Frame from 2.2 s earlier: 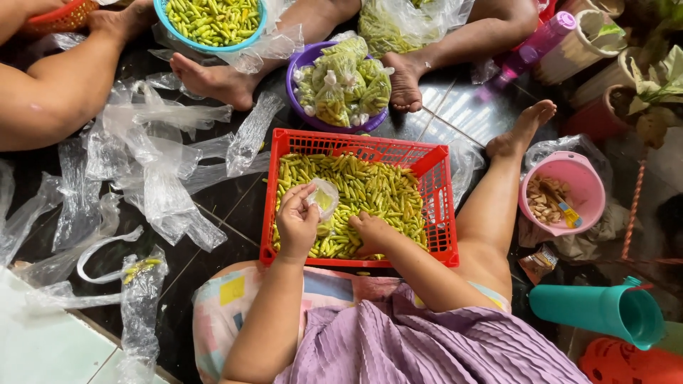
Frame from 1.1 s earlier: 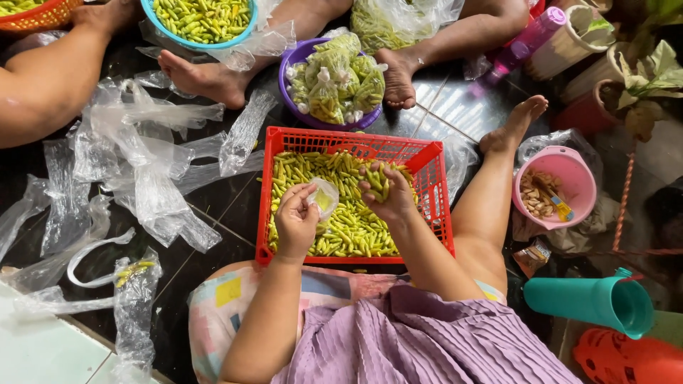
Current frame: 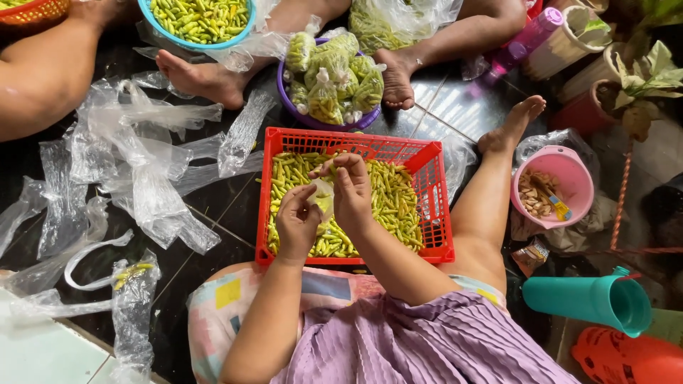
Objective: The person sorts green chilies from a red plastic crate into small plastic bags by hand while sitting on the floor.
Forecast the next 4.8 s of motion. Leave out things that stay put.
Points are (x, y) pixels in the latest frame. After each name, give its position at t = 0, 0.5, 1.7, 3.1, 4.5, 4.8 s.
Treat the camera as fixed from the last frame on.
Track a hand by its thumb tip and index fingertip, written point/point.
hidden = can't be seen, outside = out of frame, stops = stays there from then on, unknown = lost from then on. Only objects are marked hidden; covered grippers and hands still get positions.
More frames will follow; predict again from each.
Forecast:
small plastic bag of chilies: (322, 199) (324, 204) (332, 209) (339, 221) (393, 293) (401, 236)
left hand: (313, 206)/(313, 187) (312, 205)/(311, 187) (321, 184)/(311, 189) (366, 245)/(339, 208) (408, 315)/(399, 312) (391, 216)/(386, 216)
right hand: (341, 169)/(338, 162) (371, 195)/(337, 175) (346, 196)/(345, 182) (341, 227)/(338, 219) (486, 234)/(475, 218) (349, 232)/(332, 235)

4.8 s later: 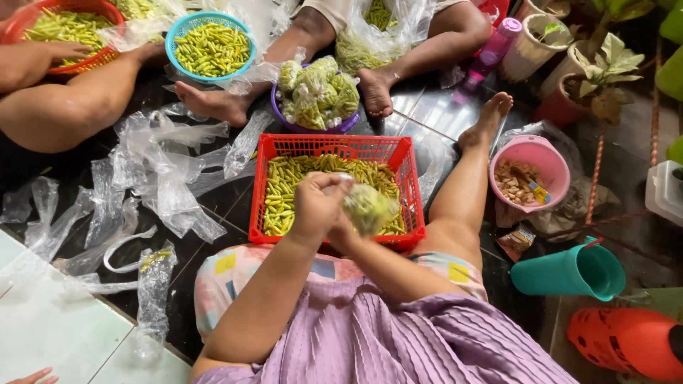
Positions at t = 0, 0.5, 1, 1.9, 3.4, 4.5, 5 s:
small plastic bag of chilies: (366, 207) (329, 201) (342, 220) (336, 214) (323, 225) (350, 114) (328, 86)
left hand: (350, 185)/(347, 186) (329, 195)/(332, 196) (335, 212)/(345, 219) (349, 243)/(343, 224) (336, 233)/(330, 208) (285, 190)/(288, 195) (274, 191)/(279, 192)
right hand: (325, 208)/(313, 213) (338, 191)/(339, 197) (336, 201)/(340, 197) (340, 212)/(349, 210) (315, 235)/(323, 201) (347, 104)/(351, 104) (329, 87)/(340, 66)

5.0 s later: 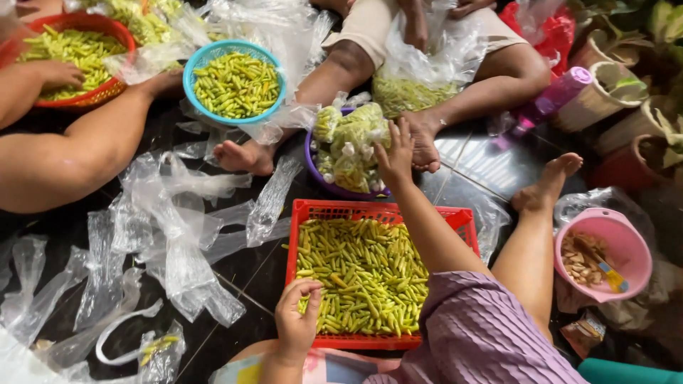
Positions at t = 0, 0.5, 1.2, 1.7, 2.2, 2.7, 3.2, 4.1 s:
small plastic bag of chilies: (374, 142) (389, 146) (389, 146) (389, 146) (389, 146) hidden hidden hidden
round blue plastic basket: (235, 83) (235, 83) (238, 81) (236, 83) (237, 84) (214, 30) (318, 109) (392, 225)
left hand: (316, 290)/(320, 288) (204, 263)/(211, 260) (230, 271)/(240, 268) (237, 272)/(246, 270) (242, 272)/(250, 270) (250, 269)/(256, 271) (243, 272)/(248, 268) (316, 242)/(341, 239)
right hand: (376, 145)/(389, 120) (289, 154)/(280, 145) (273, 90)/(283, 105) (256, 102)/(270, 103) (264, 92)/(274, 96) (259, 55)/(261, 55) (402, 134)/(405, 130) (452, 247)/(463, 250)

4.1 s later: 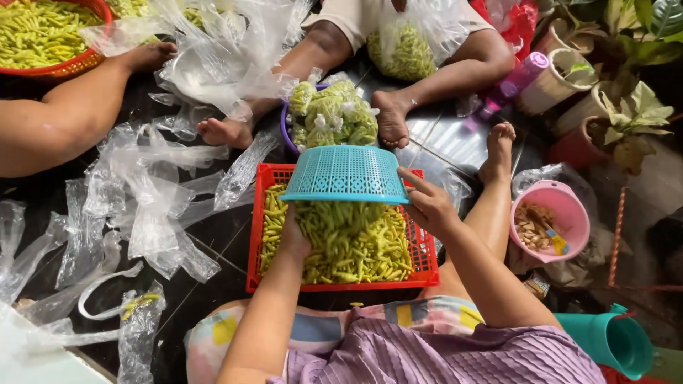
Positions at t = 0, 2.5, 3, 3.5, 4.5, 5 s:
round blue plastic basket: (346, 178) (211, 49) stops
right hand: (400, 201)/(410, 205) (464, 230)/(462, 226) (458, 306)/(456, 288) (450, 268)/(453, 267) (439, 266)/(443, 263) (375, 266)/(379, 235)

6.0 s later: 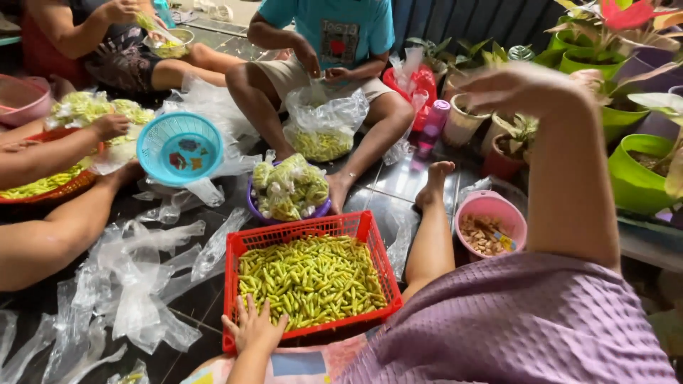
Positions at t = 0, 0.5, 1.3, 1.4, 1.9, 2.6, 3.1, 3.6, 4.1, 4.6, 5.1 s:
empty clear plastic bag: (219, 243) (219, 243) (219, 243) (219, 243) (219, 243) (219, 243) (204, 236) (247, 302) (273, 297) (293, 282) (292, 279)
left hand: (287, 316)/(266, 301) (289, 313)/(267, 300) (303, 301)/(269, 276) (295, 303)/(270, 277) (305, 299)/(280, 275) (171, 297)/(166, 295) (189, 263)/(186, 262) (191, 330)/(191, 327) (208, 298)/(211, 293) (331, 321)/(311, 305) (308, 323)/(307, 322)
right hand: (475, 79)/(465, 68) (421, 202)/(418, 201) (295, 278)/(297, 243) (262, 320)/(237, 288) (301, 293)/(304, 257) (315, 287)/(308, 260) (312, 286)/(308, 260) (320, 270)/(316, 244) (325, 287)/(324, 280) (324, 294)/(326, 297) (315, 318)/(313, 292)

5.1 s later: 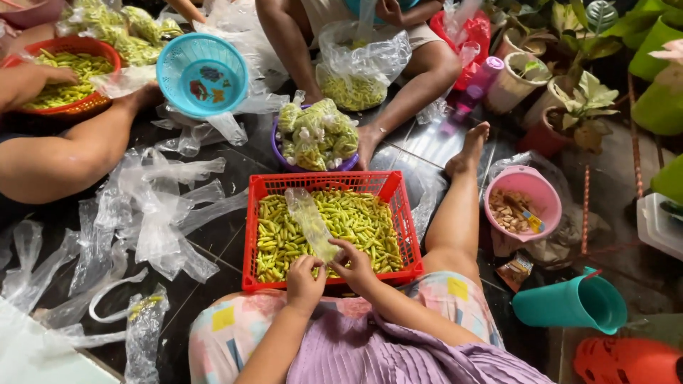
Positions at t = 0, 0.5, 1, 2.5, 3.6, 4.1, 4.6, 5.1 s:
empty clear plastic bag: (311, 224) (295, 238) (306, 228) (301, 224) (316, 240) (312, 240) (314, 235) (306, 243)
left hand: (321, 268)/(321, 267) (319, 264)/(318, 256) (317, 262)/(312, 259) (294, 245)/(295, 245) (281, 235)/(281, 234) (278, 235)/(278, 236) (334, 256)/(305, 220) (331, 251)/(321, 226)
right hand: (329, 264)/(330, 240) (332, 249)/(332, 243) (323, 254)/(327, 250) (321, 257)/(312, 246) (354, 247)/(338, 217) (350, 245)/(336, 220) (336, 234)/(326, 227) (332, 254)/(318, 238)

